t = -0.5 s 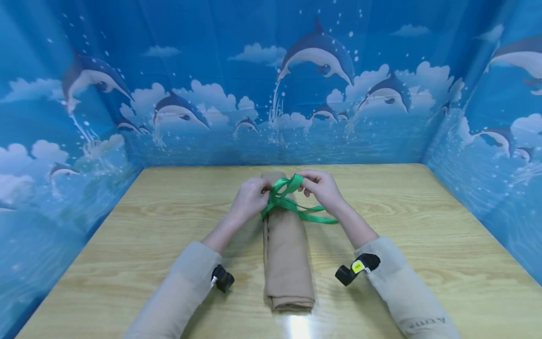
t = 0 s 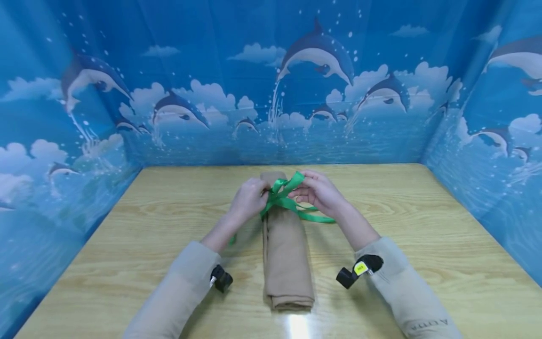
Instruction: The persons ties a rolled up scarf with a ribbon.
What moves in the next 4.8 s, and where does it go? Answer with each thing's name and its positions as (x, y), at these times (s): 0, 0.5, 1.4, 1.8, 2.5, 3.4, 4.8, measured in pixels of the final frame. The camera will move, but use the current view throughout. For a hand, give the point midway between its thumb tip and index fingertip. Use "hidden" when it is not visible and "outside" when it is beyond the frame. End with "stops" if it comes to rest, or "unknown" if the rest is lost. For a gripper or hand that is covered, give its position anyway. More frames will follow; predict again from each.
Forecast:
right hand: (294, 179) (302, 184) (317, 198) (320, 194) (332, 189) (341, 189) (357, 179)

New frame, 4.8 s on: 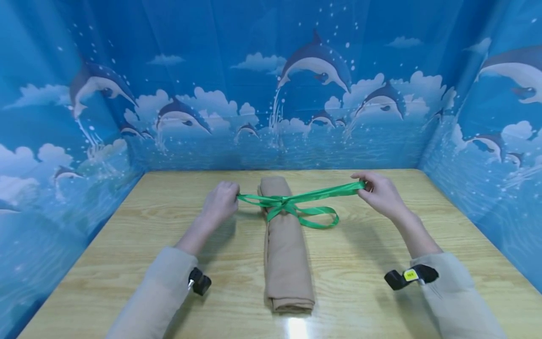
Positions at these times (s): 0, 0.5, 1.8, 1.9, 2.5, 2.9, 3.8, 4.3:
left hand: (233, 197) (234, 197) (233, 196) (232, 196) (231, 196) (229, 196) (217, 198) (213, 203)
right hand: (355, 183) (361, 178) (375, 176) (377, 176) (383, 183) (385, 185) (396, 198) (397, 205)

